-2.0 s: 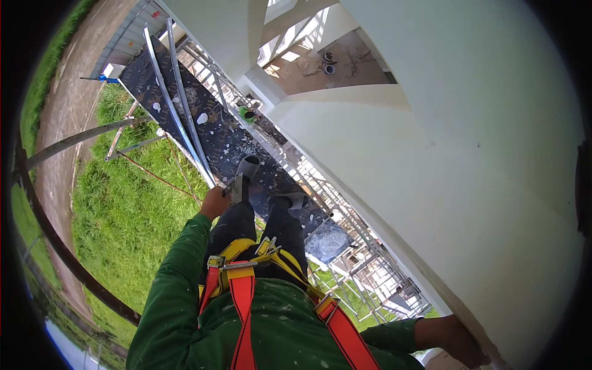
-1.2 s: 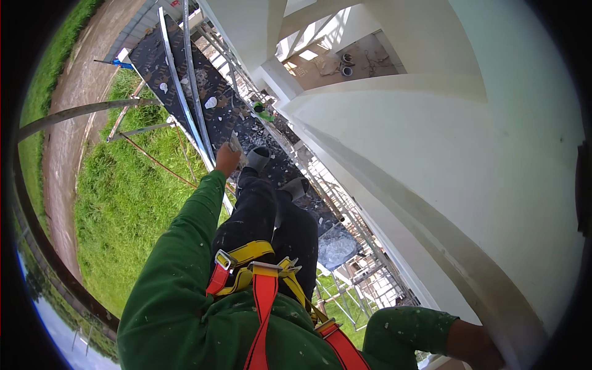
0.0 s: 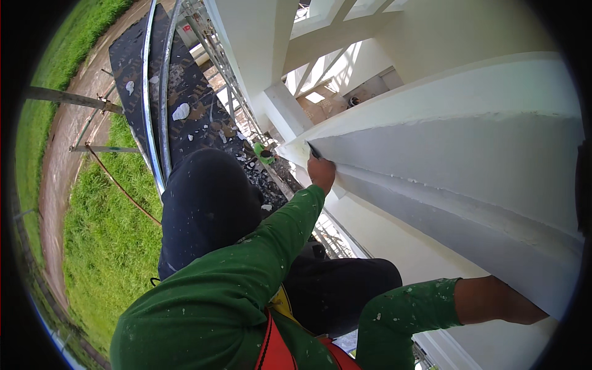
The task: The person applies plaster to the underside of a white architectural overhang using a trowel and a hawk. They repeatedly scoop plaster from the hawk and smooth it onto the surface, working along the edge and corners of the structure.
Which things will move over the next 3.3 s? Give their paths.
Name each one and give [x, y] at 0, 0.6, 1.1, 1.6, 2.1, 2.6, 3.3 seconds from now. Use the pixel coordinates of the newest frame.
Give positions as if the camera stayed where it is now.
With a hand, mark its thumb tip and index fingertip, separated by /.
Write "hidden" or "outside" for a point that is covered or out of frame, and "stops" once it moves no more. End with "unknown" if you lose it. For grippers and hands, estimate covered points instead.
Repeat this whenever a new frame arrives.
rectangular steel scraper with black grip: [314, 151] [313, 155] [306, 151] [297, 174] [319, 177] [327, 183] [309, 174]
left hand: [321, 157]/[313, 151] [317, 160]/[314, 164] [307, 152]/[307, 162] [302, 172]/[301, 179] [320, 179]/[320, 183] [328, 186]/[328, 186] [312, 187]/[310, 182]
right hand: [552, 286]/[556, 288] [550, 301]/[555, 299] [544, 292]/[549, 291] [547, 293]/[552, 293] [540, 296]/[545, 296] stops

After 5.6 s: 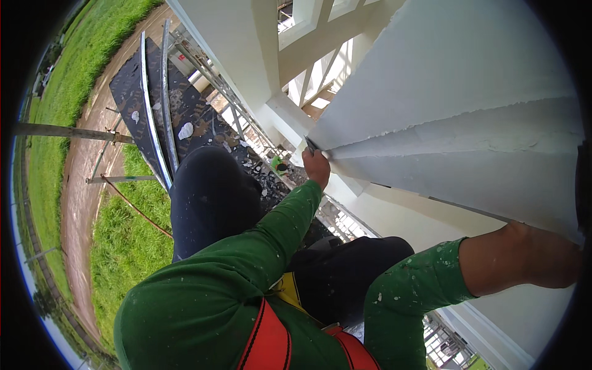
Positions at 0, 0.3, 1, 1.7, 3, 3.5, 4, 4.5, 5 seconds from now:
rectangular steel scraper with black grip: [312, 146] [310, 145] [354, 133] [330, 133] [325, 99] [326, 139] [550, 183] [566, 234] hidden
left hand: [319, 153]/[317, 149] [319, 154]/[318, 149] [343, 116]/[355, 122] [318, 161]/[326, 127] [310, 91]/[315, 88] [314, 131]/[319, 125] [508, 219]/[541, 155] [537, 285]/[553, 236] [492, 225]/[524, 210]

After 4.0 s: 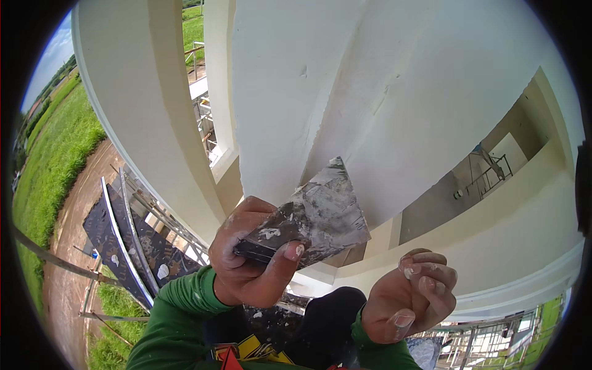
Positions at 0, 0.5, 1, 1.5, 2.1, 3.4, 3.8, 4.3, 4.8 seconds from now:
rectangular steel scraper with black grip: [310, 217] [394, 210] [483, 122] hidden [452, 190] [527, 175] [492, 198] [343, 254] [390, 282]
left hand: [295, 243]/[281, 220] [367, 253]/[378, 221] [369, 241]/[386, 216] [358, 248]/[375, 238] [324, 256]/[322, 224] [329, 242]/[342, 216] [324, 243]/[338, 214] [306, 248]/[323, 198] [298, 272]/[307, 247]
right hand: [390, 311]/[426, 274] [371, 244]/[372, 230] [487, 150]/[477, 124] unknown

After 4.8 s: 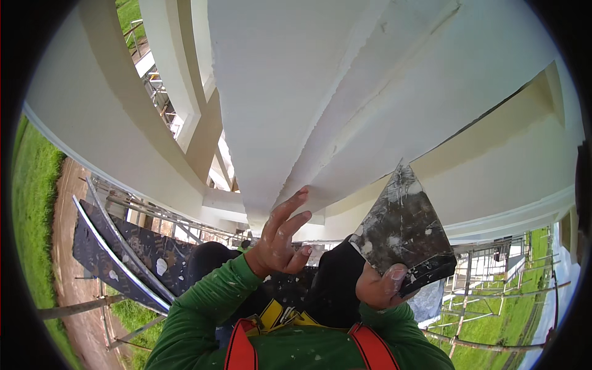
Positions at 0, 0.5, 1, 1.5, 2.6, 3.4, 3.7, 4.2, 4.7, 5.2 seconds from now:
rectangular steel scraper with black grip: [405, 231] [399, 221] [384, 221] [365, 206] [346, 217] [336, 227] [291, 227] [357, 190] [338, 206] [313, 218]
left hand: [305, 241]/[309, 211] [347, 202]/[325, 150] [317, 190]/[306, 148] [336, 231]/[343, 173] [204, 187]/[217, 141] [197, 154]/[216, 128] [206, 146]/[216, 124] [210, 143]/[221, 123] [212, 142]/[224, 123] [213, 139]/[227, 122]
right hand: [382, 248]/[409, 255] [377, 225]/[400, 236] [377, 268]/[386, 235] [347, 238]/[365, 208] [338, 242]/[352, 220] [325, 251]/[335, 217] [284, 246]/[299, 213] [317, 231]/[349, 176] [303, 235]/[336, 193] [294, 235]/[313, 202]

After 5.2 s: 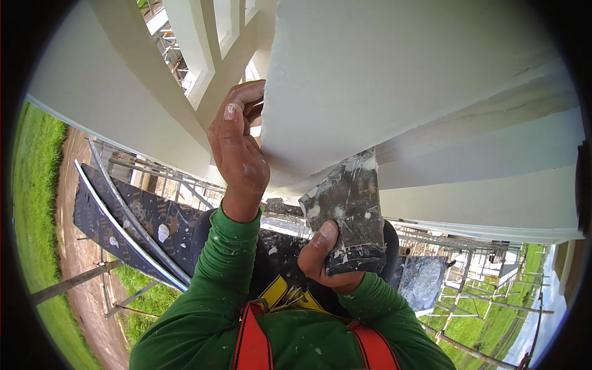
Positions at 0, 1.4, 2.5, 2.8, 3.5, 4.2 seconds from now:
rectangular steel scraper with black grip: [348, 213] [353, 240] [341, 168] [359, 197] [377, 172] [310, 161]
left hand: [233, 106]/[251, 85] [223, 182]/[237, 132] [332, 177]/[347, 162] [358, 213]/[358, 176] [381, 183]/[373, 164] [310, 168]/[310, 146]
right hand: [323, 229]/[351, 196] [343, 251]/[362, 233] [414, 256]/[416, 256] [427, 265]/[426, 269] [438, 268]/[436, 270] [437, 270]/[438, 269]

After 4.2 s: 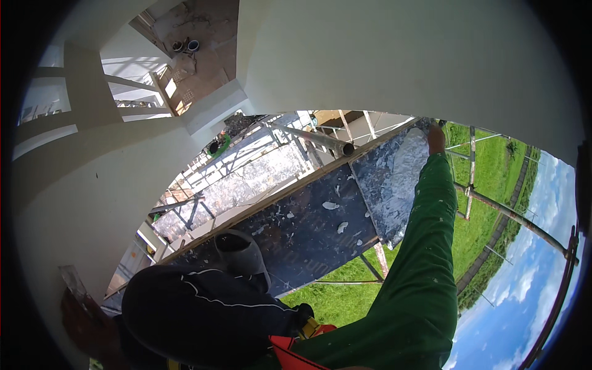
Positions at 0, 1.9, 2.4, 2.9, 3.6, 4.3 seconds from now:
rectangular steel scraper with black grip: [76, 287] [133, 292] [143, 287] [155, 281] [132, 317] [133, 307]
pointed trowel with dark handle: [432, 124] hidden hidden hidden [425, 221] [412, 226]
left hand: [80, 299]/[64, 288] [137, 303]/[131, 293] [119, 277]/[115, 254] [139, 288]/[127, 267] [125, 330]/[104, 310] [124, 321]/[112, 307]
right hand: [429, 127]/[429, 125] [402, 141]/[395, 145] unknown

